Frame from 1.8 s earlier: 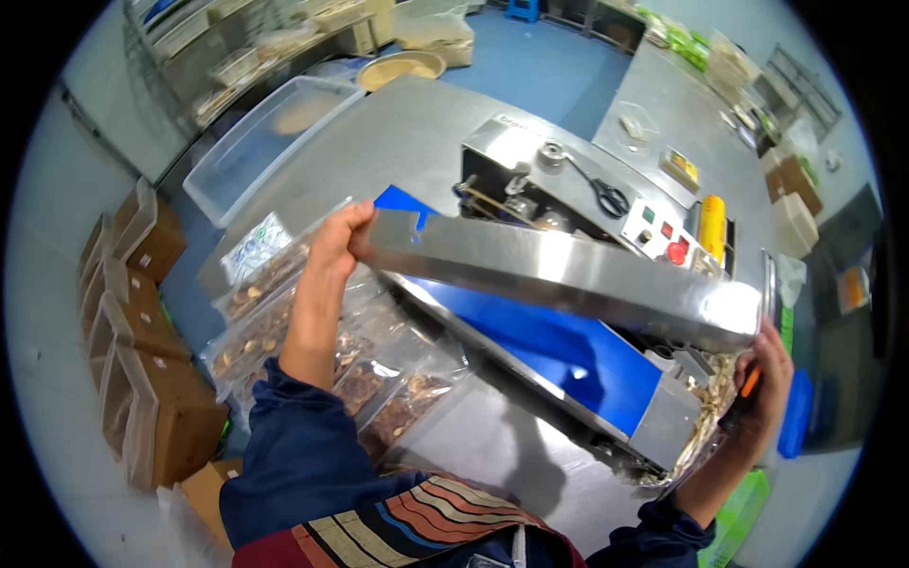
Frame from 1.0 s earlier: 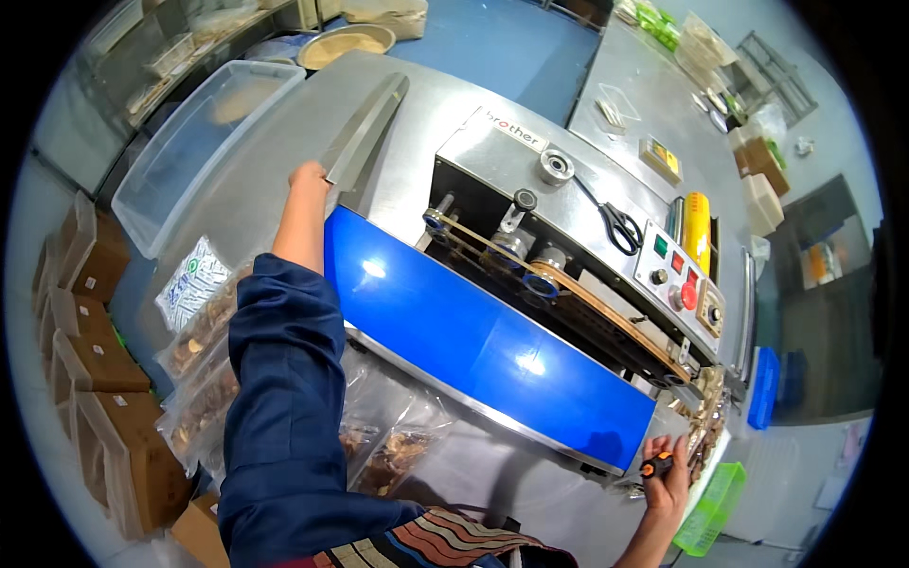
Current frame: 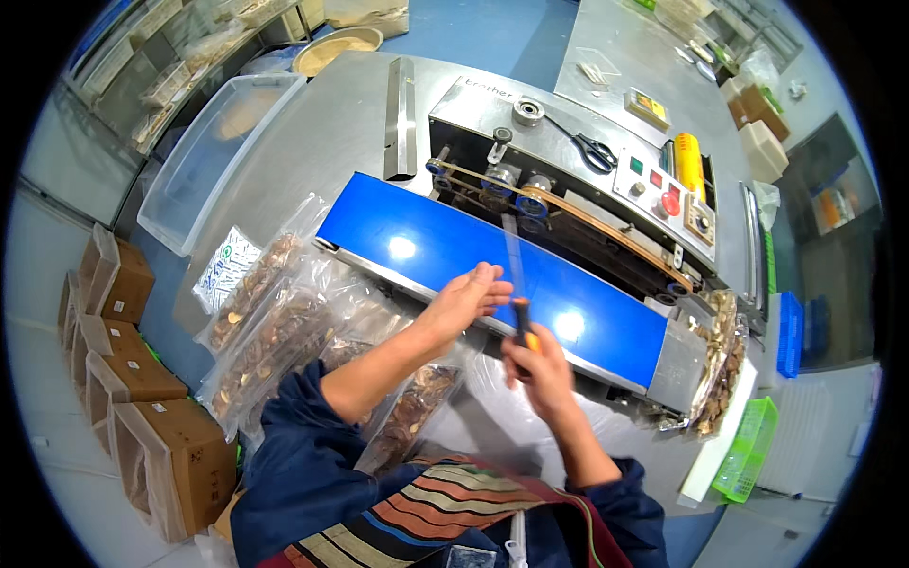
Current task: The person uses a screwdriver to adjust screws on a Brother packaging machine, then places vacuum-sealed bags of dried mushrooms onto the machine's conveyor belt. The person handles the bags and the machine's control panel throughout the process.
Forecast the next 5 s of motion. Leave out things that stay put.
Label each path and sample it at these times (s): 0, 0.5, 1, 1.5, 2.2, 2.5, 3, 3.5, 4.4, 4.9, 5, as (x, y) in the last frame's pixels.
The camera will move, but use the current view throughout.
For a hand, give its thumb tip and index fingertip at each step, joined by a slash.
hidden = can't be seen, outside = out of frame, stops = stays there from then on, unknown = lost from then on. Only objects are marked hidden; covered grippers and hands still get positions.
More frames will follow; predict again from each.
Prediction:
black and orange screwdriver: (521, 312) (495, 238) (487, 236) (498, 241) (471, 262) (478, 244) (484, 260) (482, 249) (495, 257) stops
left hand: (484, 261)/(502, 271) (500, 233)/(506, 246) (492, 229)/(499, 242) (501, 235)/(509, 250) (497, 228)/(500, 241) (500, 238)/(493, 248) (505, 235)/(500, 245) (501, 206)/(509, 225) (499, 252)/(508, 246) (500, 253)/(508, 249) (499, 244)/(510, 241)
right hand: (511, 347)/(510, 334) (484, 266)/(479, 265) (482, 264)/(475, 260) (496, 269)/(478, 280) (476, 270)/(449, 285) (445, 264)/(462, 269) (467, 268)/(454, 290) (474, 276)/(468, 291) (496, 277)/(473, 294) (502, 279)/(479, 287) (494, 284)/(489, 290)

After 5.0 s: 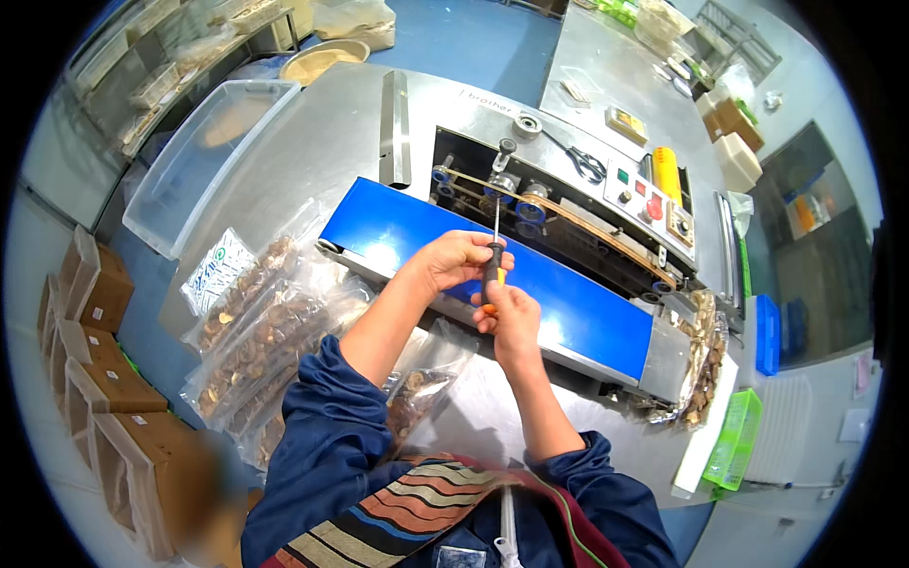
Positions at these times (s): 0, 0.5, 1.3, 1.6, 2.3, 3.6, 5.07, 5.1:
black and orange screwdriver: (494, 257) (492, 258) (486, 255) (494, 261) (506, 262) (621, 327) (620, 178) (608, 187)
small metal screw: hidden hidden hidden hidden (497, 200) (490, 200) (560, 217) (560, 214)
left hand: (495, 247)/(503, 245) (496, 250)/(504, 246) (496, 240)/(501, 241) (499, 241)/(508, 243) (492, 222)/(493, 222) (487, 199)/(495, 207) (555, 233)/(554, 225) (559, 231)/(558, 222)
right hand: (494, 282)/(487, 289) (496, 287)/(485, 291) (497, 276)/(475, 286) (499, 277)/(488, 287) (500, 289)/(510, 289) (597, 351)/(596, 338) (617, 177)/(593, 180) (611, 189)/(584, 187)

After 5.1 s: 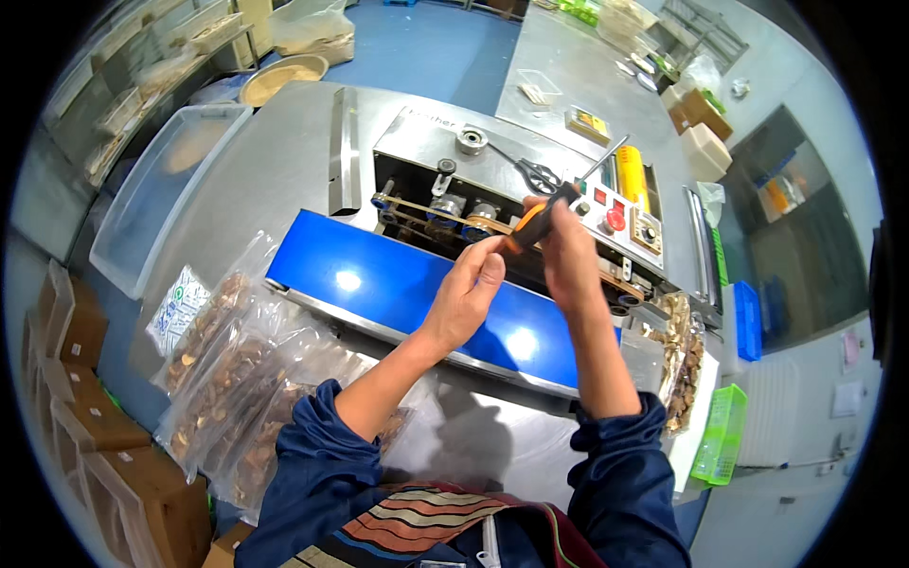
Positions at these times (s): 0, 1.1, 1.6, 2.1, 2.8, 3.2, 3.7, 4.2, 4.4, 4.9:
black and orange screwdriver: (558, 200) (375, 181) (382, 187) stops
round metal roller wheel: (445, 213) (445, 213) (445, 213) (442, 215) (453, 212) (444, 218) (442, 229) (436, 242) (436, 241) (502, 163)
left hand: (502, 257)/(504, 244) (375, 186)/(370, 177) (388, 172)/(363, 192) (387, 165)/(365, 190) stops
right hand: (562, 203)/(532, 202) (505, 305)/(494, 309) (478, 285)/(479, 284) (432, 218)/(465, 211) (433, 222)/(462, 226) (433, 227)/(463, 207) (432, 233)/(458, 227) (460, 262)/(472, 268) (424, 248)/(462, 261) (494, 170)/(527, 186)

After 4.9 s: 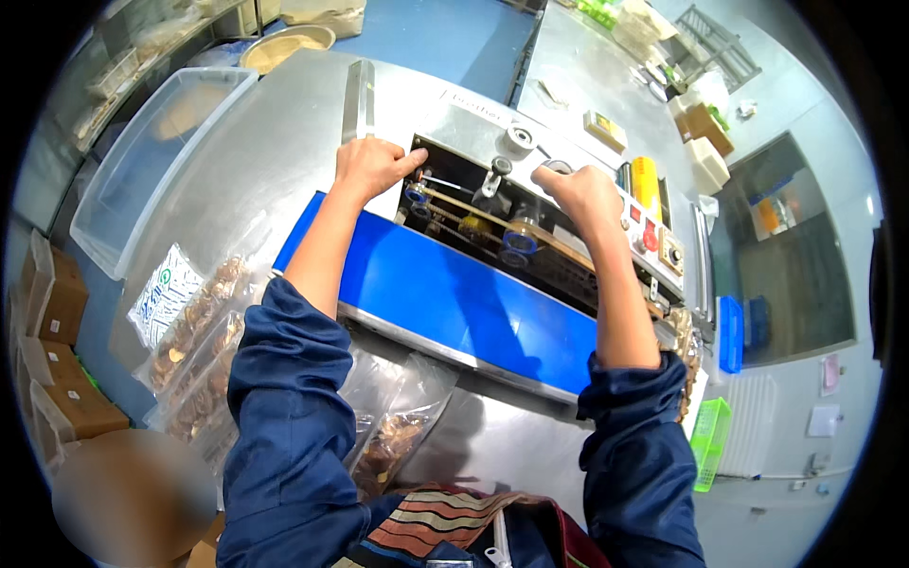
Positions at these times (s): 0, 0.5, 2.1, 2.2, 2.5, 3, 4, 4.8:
round metal roller wheel: (518, 141) (519, 137) (478, 309) (472, 297) (453, 283) (475, 234) (482, 227) (484, 224)
right hand: (544, 176)/(571, 196) (505, 144)/(533, 148) (470, 313)/(494, 317) (467, 304)/(490, 311) (444, 294)/(476, 291) (463, 226)/(471, 251) (462, 218)/(478, 236) (489, 220)/(482, 237)

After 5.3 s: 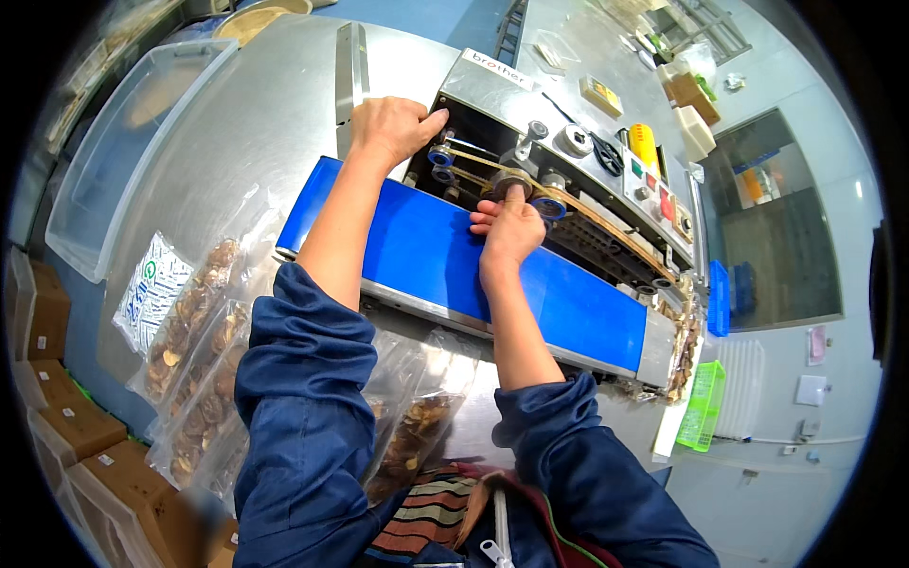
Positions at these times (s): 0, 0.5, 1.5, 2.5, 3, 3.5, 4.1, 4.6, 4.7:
right hand: (512, 181)/(497, 202) (491, 178)/(490, 212) (481, 177)/(476, 198) (497, 176)/(506, 206) (497, 171)/(493, 195) (521, 189)/(499, 198) (498, 173)/(482, 191) (524, 185)/(494, 200) (525, 186)/(500, 194)

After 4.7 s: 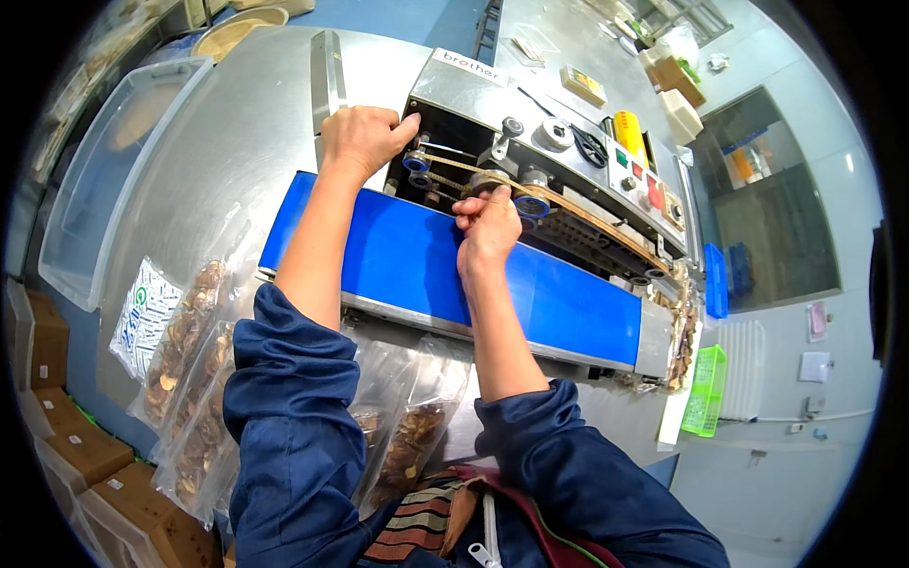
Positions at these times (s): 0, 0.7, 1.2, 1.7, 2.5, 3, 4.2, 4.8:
black and orange screwdriver: (419, 141) (418, 141) (416, 139) (417, 140) (420, 142) (509, 277) (585, 398) (600, 404)
left hand: (414, 117)/(389, 136) (414, 117)/(388, 136) (405, 116)/(386, 135) (403, 119)/(388, 134) (401, 119)/(386, 132) (480, 260)/(471, 266) (540, 154)/(520, 157) (564, 144)/(552, 141)
right hand: (505, 185)/(480, 195) (492, 176)/(476, 186) (482, 170)/(477, 188) (472, 179)/(482, 192) (460, 204)/(466, 208) (526, 334)/(499, 304) (579, 414)/(573, 401) (594, 416)/(587, 405)

